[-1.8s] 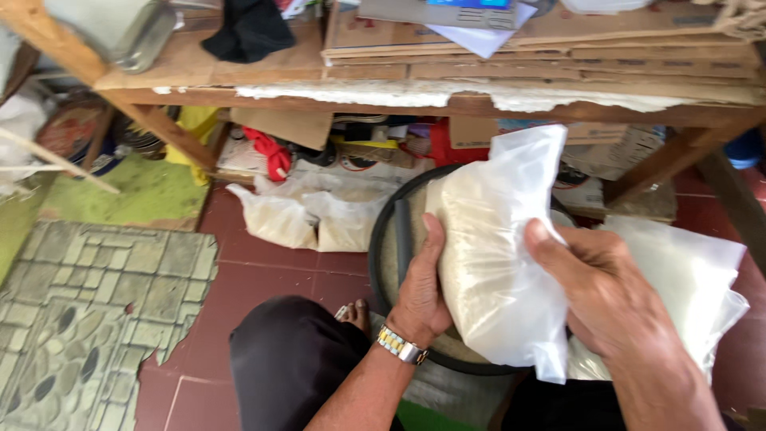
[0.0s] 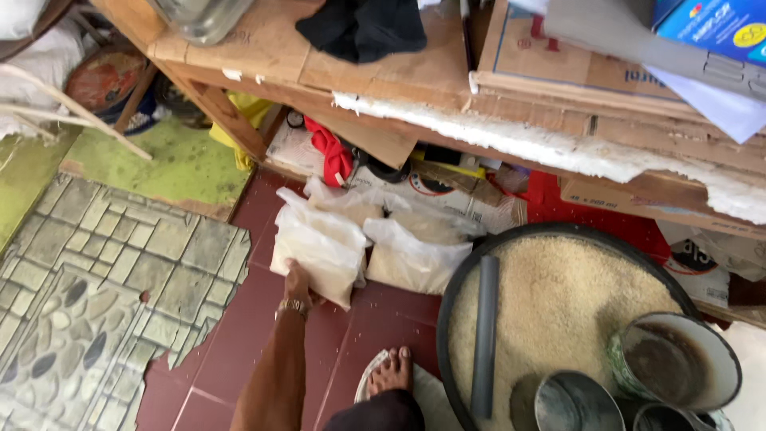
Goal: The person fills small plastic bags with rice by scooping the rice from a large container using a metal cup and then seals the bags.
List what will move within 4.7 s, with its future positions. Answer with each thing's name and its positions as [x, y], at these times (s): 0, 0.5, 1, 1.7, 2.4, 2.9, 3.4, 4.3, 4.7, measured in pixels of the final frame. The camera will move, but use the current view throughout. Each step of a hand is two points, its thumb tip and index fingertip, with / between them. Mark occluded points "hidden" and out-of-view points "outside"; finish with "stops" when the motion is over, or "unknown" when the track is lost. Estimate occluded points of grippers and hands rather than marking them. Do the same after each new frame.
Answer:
wide silver metal cup: [577, 407] [577, 407] [577, 407] [577, 407] [577, 407] [577, 407] [577, 407] [561, 266] [528, 273]
left hand: [287, 260]/[309, 273] [226, 316]/[227, 290] [396, 285]/[407, 264] [538, 388]/[508, 379] [561, 263]/[561, 225] [583, 282]/[597, 261] [591, 344]/[584, 331] [519, 246]/[535, 228] [499, 269]/[494, 276]
right hand: [369, 380]/[379, 370] [336, 366]/[334, 357] outside outside outside outside outside outside outside

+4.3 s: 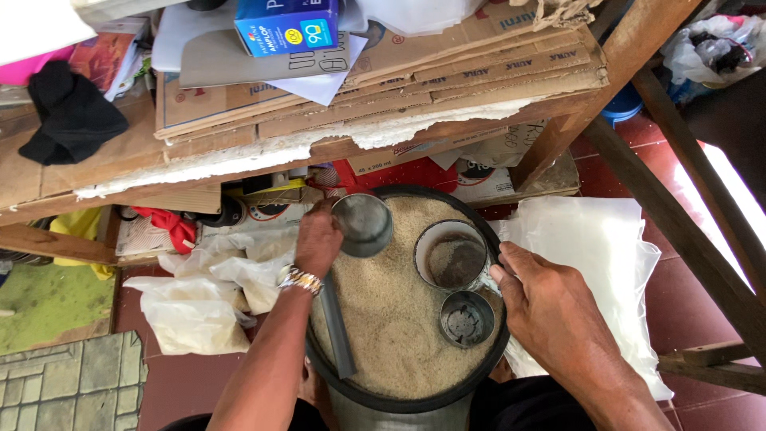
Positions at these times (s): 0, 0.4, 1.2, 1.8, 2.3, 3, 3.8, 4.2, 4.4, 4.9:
wide silver metal cup: [361, 224] [372, 238] [369, 232] stops
narrow dark metal measuring cup: [467, 318] [467, 318] [466, 321] [337, 307] [353, 307] [353, 307] [353, 307] [399, 311] [386, 312] [396, 314]
green and white enamel mug: [452, 256] [452, 256] [451, 255] [452, 252] [454, 227] [432, 252] [445, 271] [442, 275] [440, 277] [452, 271]
left hand: [331, 224]/[338, 204] [355, 245]/[353, 254] [451, 323]/[444, 326] [331, 301]/[321, 320] [400, 344]/[402, 338] [401, 312]/[379, 294] [454, 303]/[430, 274] [408, 306]/[377, 284] [372, 309]/[371, 282] [383, 320]/[382, 309]
right hand: [494, 273]/[500, 247] [495, 270]/[502, 264] [469, 265]/[487, 268] [468, 243]/[479, 248] [452, 270]/[464, 261] [442, 297]/[445, 302] [468, 271]/[480, 280] [461, 270]/[476, 276] [458, 271]/[473, 280] [476, 270]/[496, 279]

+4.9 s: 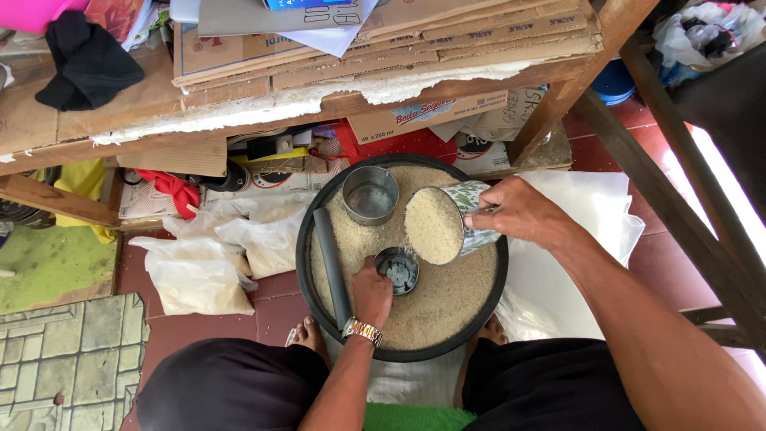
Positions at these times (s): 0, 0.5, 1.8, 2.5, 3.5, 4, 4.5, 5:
green and white enamel mug: [451, 221] [442, 234] [441, 216] [441, 211] [419, 223] [443, 213] [449, 212] [445, 221]
left hand: [383, 278]/[382, 268] [380, 285]/[374, 276] [326, 281]/[331, 274] [343, 282]/[349, 278] [355, 287]/[365, 275] [364, 279]/[367, 268] [328, 274]/[334, 265] [346, 275]/[324, 268]
right hand: [474, 220]/[492, 228] [461, 241]/[480, 252] [443, 242]/[457, 252] [441, 246]/[449, 248] [428, 262]/[433, 261] [445, 249]/[455, 246] [473, 208]/[486, 215] [470, 230]/[478, 231]

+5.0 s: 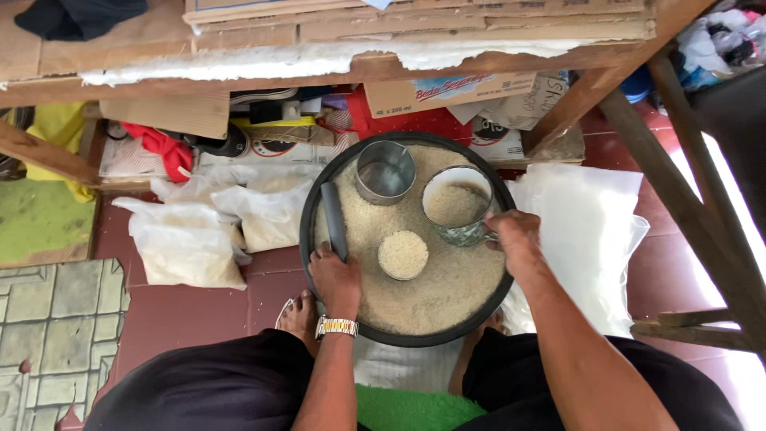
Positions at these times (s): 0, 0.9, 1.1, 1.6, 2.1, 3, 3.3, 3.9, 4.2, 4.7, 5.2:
gray plastic pipe: [337, 239] [372, 209] [378, 209] [404, 216] [438, 245] [403, 268] [402, 266] [335, 255] [329, 251] [332, 253] [336, 256]
left hand: [350, 254]/[327, 245] [384, 243]/[364, 204] [385, 237]/[369, 201] [395, 243]/[396, 217] [365, 265]/[366, 254] [350, 254]/[366, 259] [358, 255]/[373, 260] [341, 244]/[325, 233] [331, 251]/[314, 231] [349, 196]/[329, 186] [366, 175]/[363, 153]
right hand: [483, 217]/[491, 219] [458, 243]/[450, 236] [453, 242]/[443, 233] [429, 263]/[423, 218] [463, 280]/[453, 244] [439, 299]/[424, 271] [435, 297]/[419, 267] [414, 268]/[408, 258] [399, 276]/[424, 237] [378, 285]/[399, 234] [397, 282]/[408, 235]

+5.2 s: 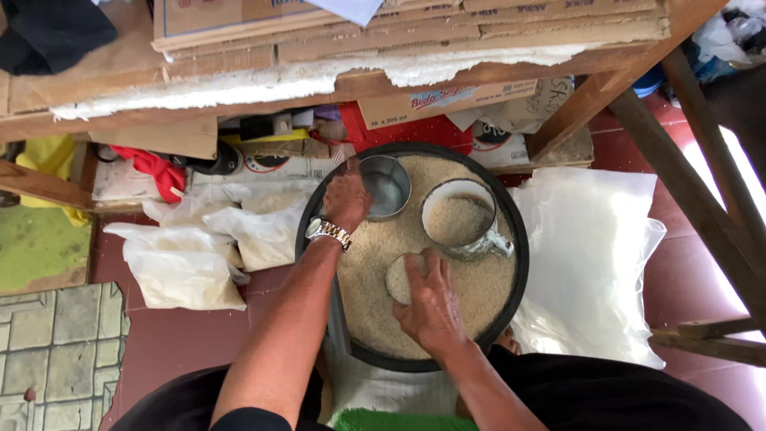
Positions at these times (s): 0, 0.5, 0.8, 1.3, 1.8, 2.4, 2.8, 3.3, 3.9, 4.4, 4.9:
wide silver metal cup: [382, 187] [393, 217] [393, 216] [388, 223] stops
narrow dark metal measuring cup: [408, 279] [451, 267] [468, 256] [444, 247] [438, 257] [462, 206] [451, 191] [458, 181] [452, 175] [443, 170] [447, 163]
left hand: [363, 192]/[359, 168] [368, 218]/[362, 214] [373, 220]/[359, 208] [412, 216]/[432, 224] [411, 222]/[422, 219] [353, 222]/[353, 222] [373, 234]/[351, 216] [375, 236]/[350, 214] [374, 234]/[351, 211] [372, 236]/[350, 213] [344, 235]/[335, 225]
right hand: [399, 307]/[408, 257] [436, 300]/[461, 234] [458, 293]/[470, 215] [439, 287]/[451, 198] [461, 258]/[457, 253] [470, 202]/[496, 184] [461, 191]/[467, 177] [453, 183]/[470, 160] [450, 183]/[471, 154] [438, 181]/[461, 152] [436, 187]/[458, 152]

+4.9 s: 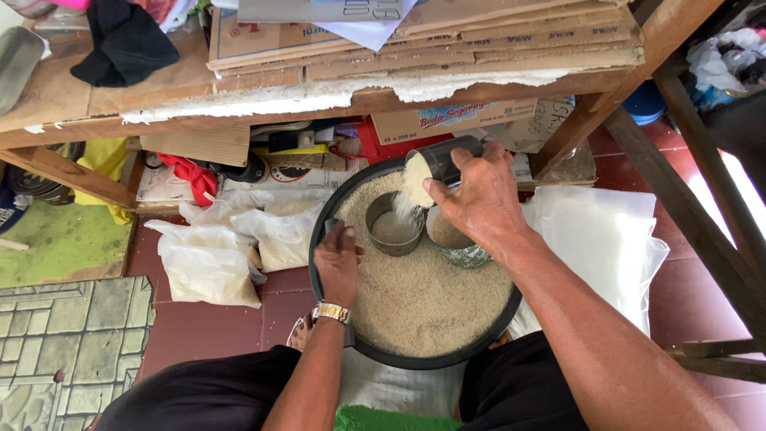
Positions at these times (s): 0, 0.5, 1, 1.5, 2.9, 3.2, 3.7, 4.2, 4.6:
narrow dark metal measuring cup: [444, 165] [445, 158] [439, 156] [444, 152] [430, 150] [439, 149] [427, 150] [433, 141] [426, 138]
left hand: [353, 232]/[346, 225] [289, 208]/[300, 203] [262, 213]/[270, 209] [253, 213]/[262, 209] [253, 212]/[262, 206] [254, 214]/[263, 210] [250, 213]/[259, 210] [246, 213]/[257, 208] [243, 215]/[253, 209]
right hand: [434, 186]/[454, 157] [430, 184]/[455, 156] [429, 185]/[448, 156] [433, 182]/[454, 151] [419, 185]/[438, 158] [426, 184]/[447, 155] [417, 190]/[436, 158] [423, 181]/[443, 151] [415, 180]/[434, 148]

